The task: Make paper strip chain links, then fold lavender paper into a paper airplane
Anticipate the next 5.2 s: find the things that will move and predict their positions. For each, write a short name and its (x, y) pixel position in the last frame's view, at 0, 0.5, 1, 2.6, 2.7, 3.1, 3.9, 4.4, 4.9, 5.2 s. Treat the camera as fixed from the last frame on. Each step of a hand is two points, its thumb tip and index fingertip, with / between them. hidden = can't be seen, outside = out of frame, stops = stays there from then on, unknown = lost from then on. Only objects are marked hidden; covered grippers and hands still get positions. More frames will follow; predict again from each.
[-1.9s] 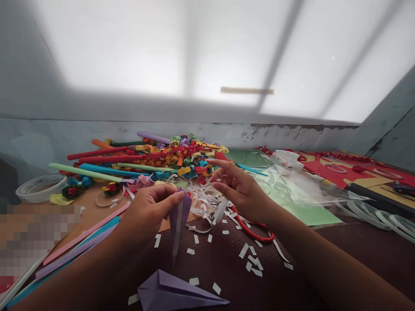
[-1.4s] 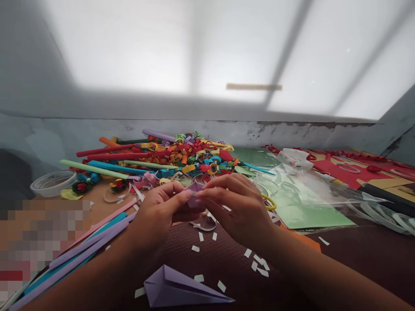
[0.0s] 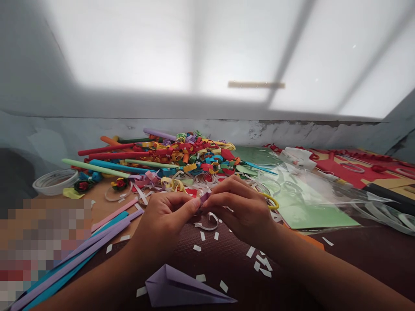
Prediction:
folded lavender paper: (204, 199) (199, 196) (147, 152) (195, 241) (196, 240) (196, 240) (196, 240) (196, 240) (214, 223) (227, 211)
thin white tape roll: (225, 178) (225, 178) (225, 178) hidden hidden (223, 184) (222, 178) (234, 159) (233, 180) hidden
left hand: (204, 199)/(205, 215) (197, 187)/(196, 198) (137, 153)/(135, 154) (165, 227)/(150, 239) (164, 222)/(148, 234) (195, 234)/(187, 240) (179, 182)/(181, 186) (208, 223)/(210, 223) (228, 232)/(224, 235) (232, 187)/(221, 194)
right hand: (208, 203)/(204, 210) (212, 199)/(209, 204) (235, 189)/(242, 197) (242, 215)/(232, 207) (245, 212)/(231, 205) (239, 187)/(226, 183) (233, 183)/(218, 182) (240, 165)/(230, 143) (233, 160)/(221, 156) (228, 173)/(222, 184)

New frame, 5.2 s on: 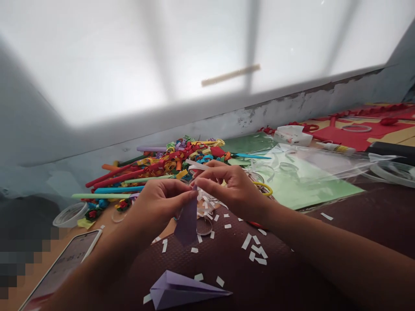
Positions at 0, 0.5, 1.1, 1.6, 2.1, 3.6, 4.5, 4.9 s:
folded lavender paper: (188, 220) (195, 240) (197, 229) (181, 195) (177, 194) (178, 199) (180, 194) (175, 202)
thin white tape roll: hidden hidden hidden (204, 212) (202, 213) (192, 216) (209, 202) (205, 206)
left hand: (202, 193)/(195, 201) (199, 203)/(205, 214) (198, 200)/(196, 202) (177, 189)/(173, 192) (185, 194)/(179, 200) (182, 194)/(182, 200) (174, 188)/(166, 197) (160, 197)/(178, 185)
right hand: (195, 181)/(195, 191) (193, 190)/(199, 202) (194, 183)/(189, 167) (187, 194)/(192, 198) (180, 198)/(188, 201) (185, 195)/(189, 203) (188, 186)/(203, 195) (186, 189)/(197, 195)

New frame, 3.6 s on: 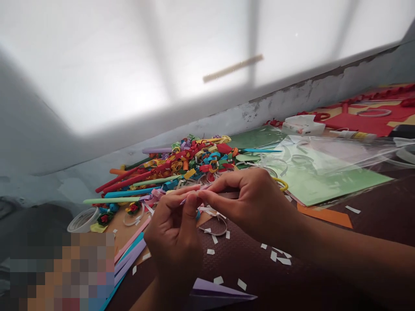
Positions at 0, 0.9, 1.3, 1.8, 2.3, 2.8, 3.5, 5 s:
folded lavender paper: (193, 198) (194, 193) (190, 202) (186, 203) (182, 209) (177, 211) (175, 211) (167, 234)
thin white tape roll: (207, 215) (224, 199) (220, 205) (218, 205) (220, 207) (215, 208) (214, 208) (215, 221)
left hand: (195, 192)/(196, 199) (187, 187)/(179, 197) (175, 197)/(190, 183) (190, 191)/(198, 190) (192, 198)/(201, 193) (190, 191)/(199, 190) (190, 192)/(198, 193) (197, 200)/(201, 200)
right hand: (199, 194)/(203, 202) (201, 184)/(217, 193) (199, 187)/(210, 193) (201, 193)/(206, 197) (200, 193)/(205, 198) (200, 195)/(197, 198) (203, 189)/(207, 192) (196, 201)/(200, 203)

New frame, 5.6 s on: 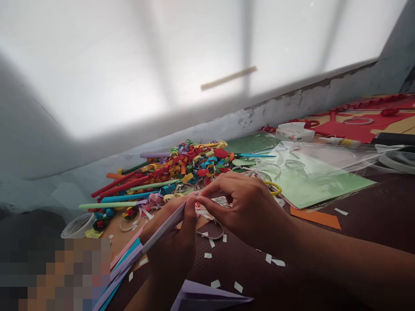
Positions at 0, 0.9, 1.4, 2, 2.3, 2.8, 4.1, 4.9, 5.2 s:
folded lavender paper: (165, 229) (161, 222) (157, 212) (148, 201) (164, 204) (178, 202) (209, 229) (204, 225) (203, 223)
thin white tape roll: hidden hidden hidden (226, 199) (219, 199) (215, 211) hidden (213, 223) (213, 223)
left hand: (192, 200)/(198, 197) (193, 199)/(197, 204) (192, 195)/(194, 202) (175, 188)/(165, 188) (186, 193)/(177, 191) (204, 199)/(201, 213) (187, 195)/(195, 205) (197, 199)/(203, 217) (199, 200)/(204, 217)
right hand: (198, 198)/(201, 201) (197, 199)/(198, 205) (202, 201)/(205, 212) (209, 179)/(210, 175) (214, 175)/(203, 152) (202, 194)/(200, 200) (197, 210)/(198, 210) (202, 208)/(201, 211) (202, 209)/(199, 211)

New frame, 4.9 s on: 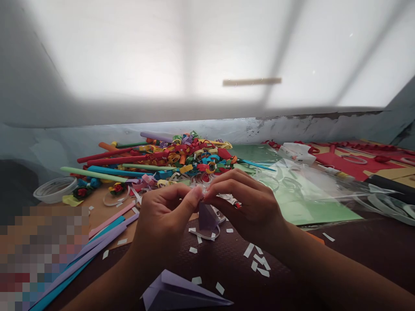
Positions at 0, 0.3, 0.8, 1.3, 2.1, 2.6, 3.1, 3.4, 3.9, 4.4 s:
folded lavender paper: (207, 216) (207, 214) (206, 218) (211, 222) (207, 218) (202, 217) (209, 222) (209, 222) (160, 175) (201, 181)
left hand: (204, 188)/(206, 208) (206, 189)/(207, 208) (206, 192)/(206, 206) (202, 186)/(205, 204) (201, 187)/(204, 207) (203, 189)/(204, 212) (201, 185)/(203, 200) (189, 173)/(190, 187) (137, 149)/(134, 160) (184, 174)/(179, 178)
right hand: (207, 198)/(207, 201) (208, 199)/(206, 200) (208, 196)/(206, 199) (206, 202)/(204, 201) (206, 198)/(207, 201) (206, 198)/(206, 201) (206, 198)/(206, 201) (205, 201)/(207, 205) (221, 183)/(226, 192) (213, 174)/(212, 182)

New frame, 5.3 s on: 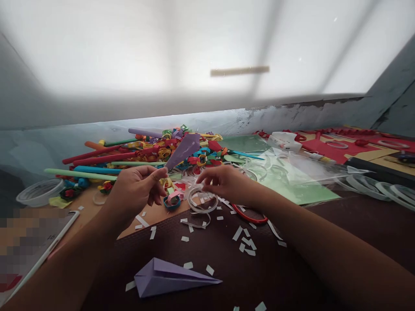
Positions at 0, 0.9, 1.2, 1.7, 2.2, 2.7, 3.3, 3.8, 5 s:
folded lavender paper: (184, 151) (200, 168) (203, 166) (186, 156) (186, 150) (173, 137) (186, 148) (167, 138) (204, 165)
thin white tape roll: (202, 199) (202, 199) (202, 199) (202, 200) (196, 182) (181, 180) (183, 184) (176, 176) (189, 199)
left hand: (175, 171)/(165, 183) (192, 181)/(188, 187) (193, 186)/(188, 187) (177, 177)/(175, 176) (176, 171)/(171, 175) (164, 168)/(162, 172) (175, 172)/(172, 176) (162, 167)/(160, 171) (194, 183)/(196, 183)
right hand: (204, 187)/(198, 185) (209, 153)/(210, 163) (211, 151)/(213, 160) (204, 195)/(205, 194) (201, 175)/(206, 181) (191, 177)/(188, 175) (191, 179)/(189, 177) (217, 160)/(186, 167) (197, 179)/(196, 185)

